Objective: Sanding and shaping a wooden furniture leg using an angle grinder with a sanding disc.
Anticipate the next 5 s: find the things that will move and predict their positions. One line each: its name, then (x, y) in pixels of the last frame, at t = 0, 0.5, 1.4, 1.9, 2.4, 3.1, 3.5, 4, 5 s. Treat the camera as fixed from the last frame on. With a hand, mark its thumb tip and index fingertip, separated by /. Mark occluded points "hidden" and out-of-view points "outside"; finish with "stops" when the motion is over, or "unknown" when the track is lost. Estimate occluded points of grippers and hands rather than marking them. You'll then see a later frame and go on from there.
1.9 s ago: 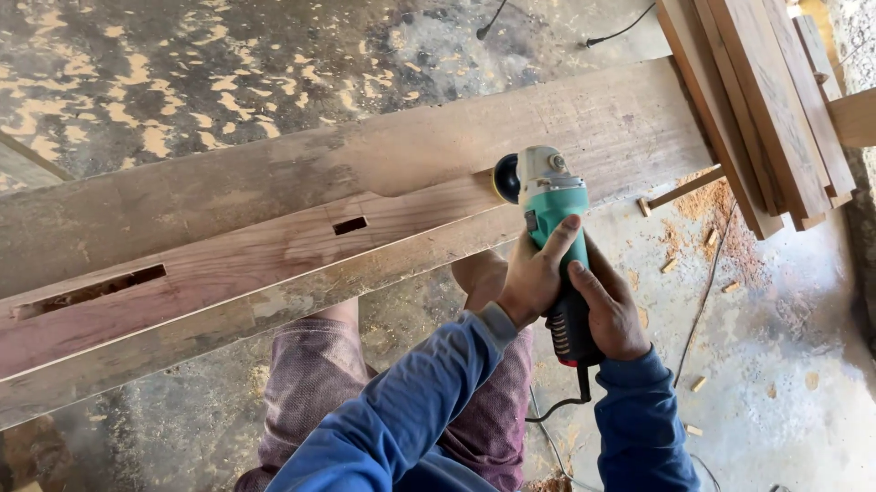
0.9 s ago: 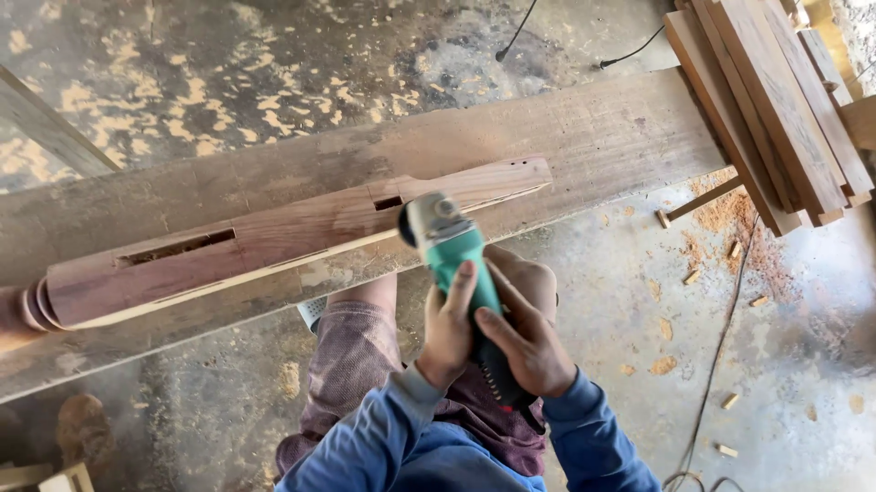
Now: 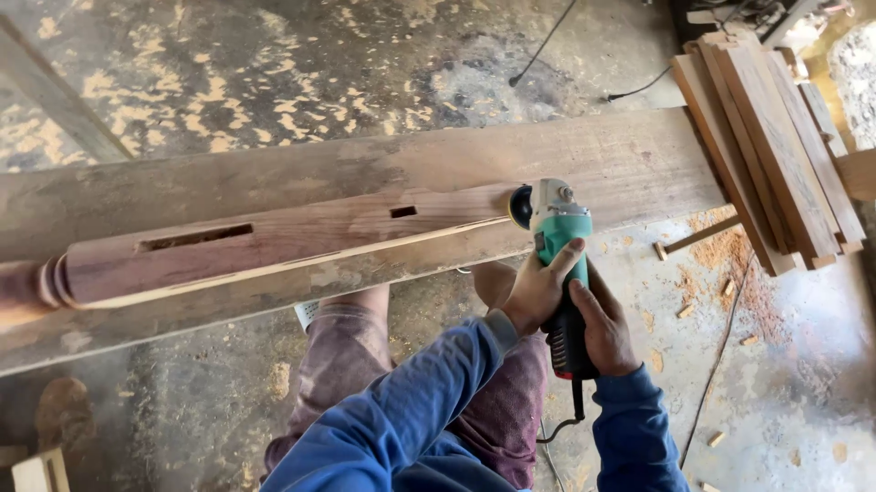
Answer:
teal angle grinder: (564, 268) (397, 310) (398, 320) (368, 301) (391, 275) (443, 269) (508, 263) (438, 308) (414, 328)
left hand: (578, 243)/(582, 253) (395, 285)/(417, 285) (397, 291)/(417, 290) (359, 279)/(380, 269) (383, 244)/(404, 241) (438, 241)/(452, 239) (515, 234)/(525, 241) (426, 281)/(440, 275) (399, 295)/(418, 288)
right hand: (580, 285)/(575, 256) (413, 335)/(412, 283) (407, 355)/(425, 292) (381, 347)/(383, 284) (399, 307)/(411, 255) (452, 305)/(455, 254) (516, 288)/(524, 252) (455, 349)/(449, 287) (422, 373)/(424, 306)

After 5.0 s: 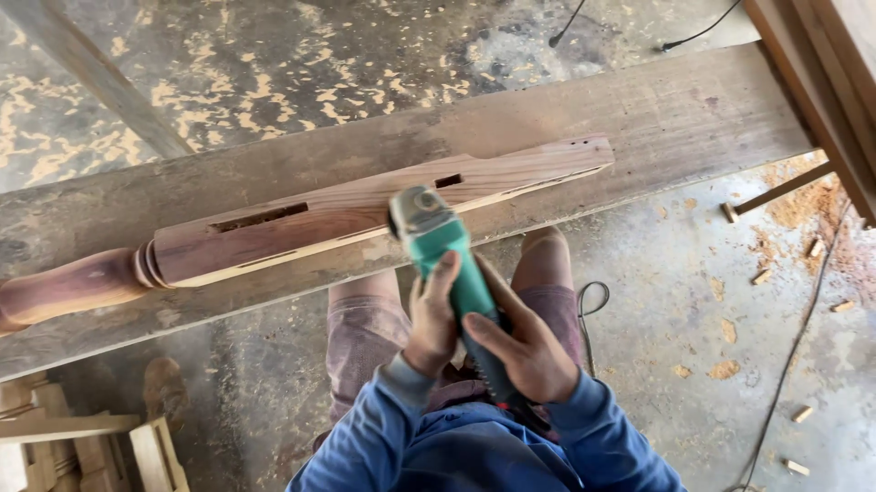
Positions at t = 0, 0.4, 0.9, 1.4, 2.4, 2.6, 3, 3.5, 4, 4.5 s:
teal angle grinder: (458, 284) (526, 262) (482, 267) (631, 222) (427, 260) (344, 283) (271, 304) (271, 318) (409, 285) (551, 249)
turned wooden leg with mortises: (264, 235) (264, 235) (264, 235) (264, 235) (264, 235) (264, 235) (264, 235) (264, 235) (264, 235) (294, 208)
left hand: (442, 254)/(460, 248) (529, 231)/(541, 234) (462, 242)/(477, 239) (635, 191)/(637, 199) (419, 231)/(435, 227) (321, 257)/(344, 244) (237, 282)/(266, 265) (241, 294)/(270, 277) (386, 254)/(409, 241) (244, 257)/(162, 194)
right hand: (468, 322)/(467, 264) (538, 287)/(546, 239) (498, 303)/(492, 248) (642, 242)/(641, 207) (439, 291)/(441, 237) (355, 311)/(353, 255) (279, 343)/(276, 277) (282, 348)/(285, 280) (423, 312)/(424, 262) (561, 298)/(548, 252)

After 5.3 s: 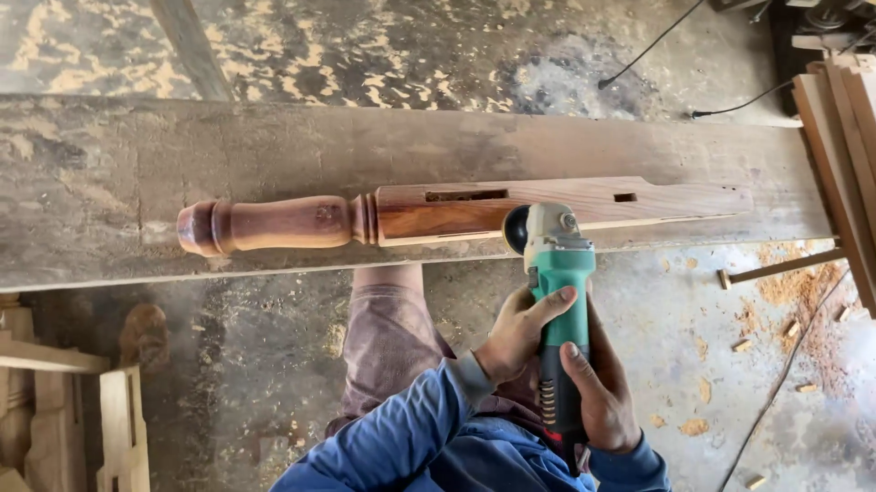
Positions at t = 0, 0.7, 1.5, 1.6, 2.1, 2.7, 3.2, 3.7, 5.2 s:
teal angle grinder: (563, 312) (476, 281) (542, 258) (569, 258) (584, 250) (438, 255) (601, 255) (622, 253) (476, 306)
left hand: (568, 290)/(580, 293) (475, 259)/(493, 263) (537, 238)/(550, 237) (566, 235)/(577, 239) (589, 226)/(597, 235) (429, 230)/(451, 233) (600, 231)/(606, 235) (633, 233)/(636, 243) (465, 284)/(473, 269)
right hand: (569, 346)/(576, 296) (479, 314)/(486, 259) (550, 290)/(551, 237) (575, 289)/(580, 242) (595, 274)/(597, 235) (451, 289)/(452, 228) (612, 282)/(608, 243) (637, 277)/(640, 244) (489, 356)/(491, 293)

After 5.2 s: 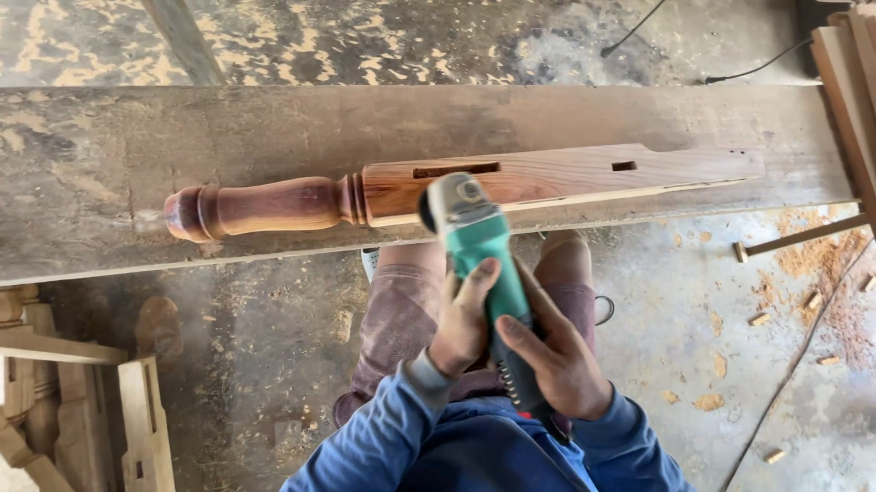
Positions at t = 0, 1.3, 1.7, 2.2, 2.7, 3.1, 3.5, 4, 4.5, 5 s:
teal angle grinder: (490, 282) (668, 270) (779, 237) (710, 251) (558, 260) (503, 262) (595, 262) (480, 244) (467, 235) (571, 230)
left hand: (479, 260)/(487, 246) (666, 245)/(670, 248) (797, 216)/(787, 225) (739, 239)/(733, 242) (572, 239)/(574, 238) (509, 243)/(511, 237) (616, 240)/(618, 243) (481, 223)/(488, 224) (471, 219)/(480, 222) (577, 214)/(577, 219)
right hand: (504, 330)/(505, 268) (687, 294)/(679, 252) (795, 261)/(783, 236) (732, 276)/(717, 247) (578, 290)/(573, 249) (526, 300)/(520, 251) (612, 289)/(611, 256) (502, 282)/(493, 229) (495, 263)/(492, 208) (600, 261)/(588, 217)

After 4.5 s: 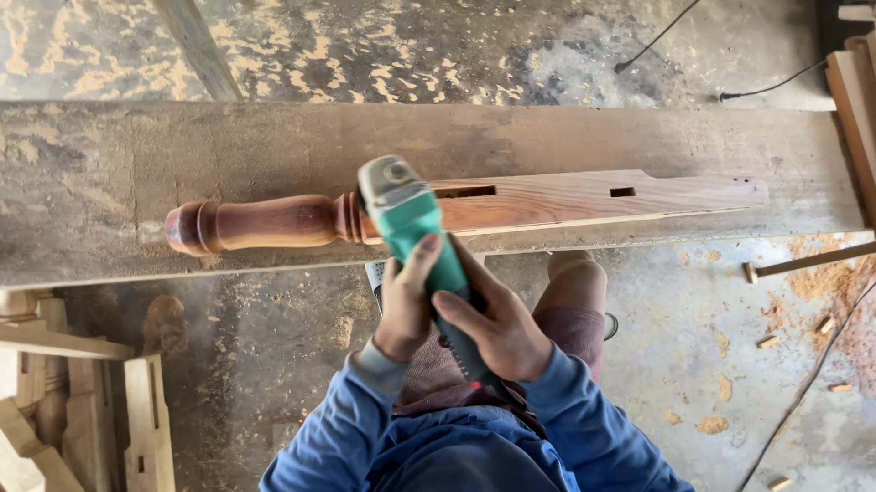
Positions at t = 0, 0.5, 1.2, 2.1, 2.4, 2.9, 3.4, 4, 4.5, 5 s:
teal angle grinder: (424, 260) (536, 251) (810, 323) (725, 336) (598, 298) (582, 295) (686, 279) (582, 272) (623, 265) (688, 247)
turned wooden leg with mortises: (453, 209) (453, 209) (500, 213) (428, 214) (408, 204) stops
left hand: (429, 242)/(443, 242) (542, 234)/(546, 236) (669, 282)/(642, 210) (446, 250)/(440, 167) (605, 330)/(594, 314) (595, 291)/(587, 282) (717, 268)/(703, 263) (601, 260)/(590, 258) (645, 246)/(637, 249) (720, 225)/(703, 239)
right hand: (446, 294)/(450, 231) (561, 287)/(554, 236) (769, 369)/(763, 335) (712, 382)/(705, 341) (612, 346)/(606, 289) (602, 331)/(601, 281) (700, 305)/(690, 278) (606, 294)/(593, 264) (644, 290)/(631, 261) (714, 266)/(702, 242)

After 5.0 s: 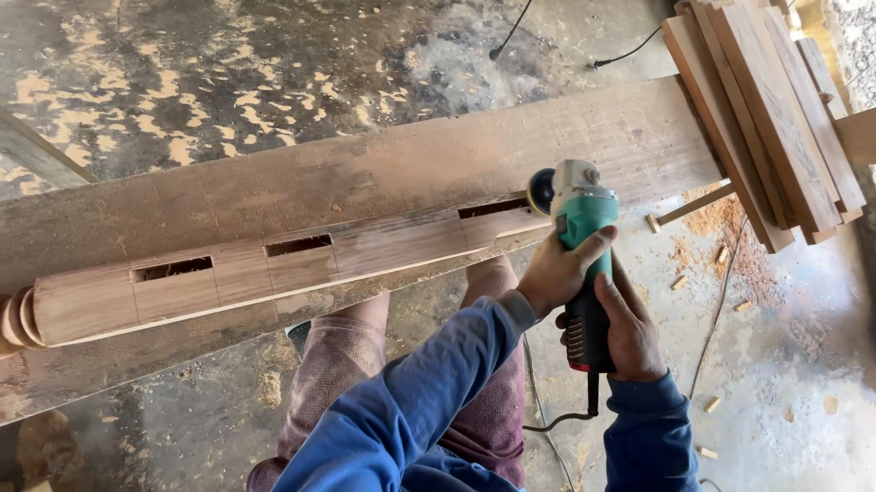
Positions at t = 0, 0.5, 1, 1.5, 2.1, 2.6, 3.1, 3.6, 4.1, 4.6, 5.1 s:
teal angle grinder: (586, 256) (457, 288) (552, 275) (565, 288) (560, 296) (493, 319) (322, 351) (458, 349) (323, 347) (399, 321) (338, 325)
left hand: (611, 232)/(603, 241) (465, 265)/(473, 268) (565, 251)/(563, 250) (581, 266)/(582, 266) (576, 278)/(581, 275) (503, 295)/(512, 292) (324, 320)/(342, 309) (463, 308)/(475, 301) (339, 359)/(327, 327) (401, 328)/(412, 303) (323, 284)/(347, 276)
right hand: (610, 278)/(601, 246) (486, 311)/(479, 263) (568, 304)/(560, 264) (585, 309)/(581, 271) (568, 338)/(570, 289) (511, 356)/(513, 300) (338, 407)/(352, 322) (473, 399)/(493, 323) (334, 429)/(350, 336) (391, 388)/(405, 327) (344, 399)/(365, 304)

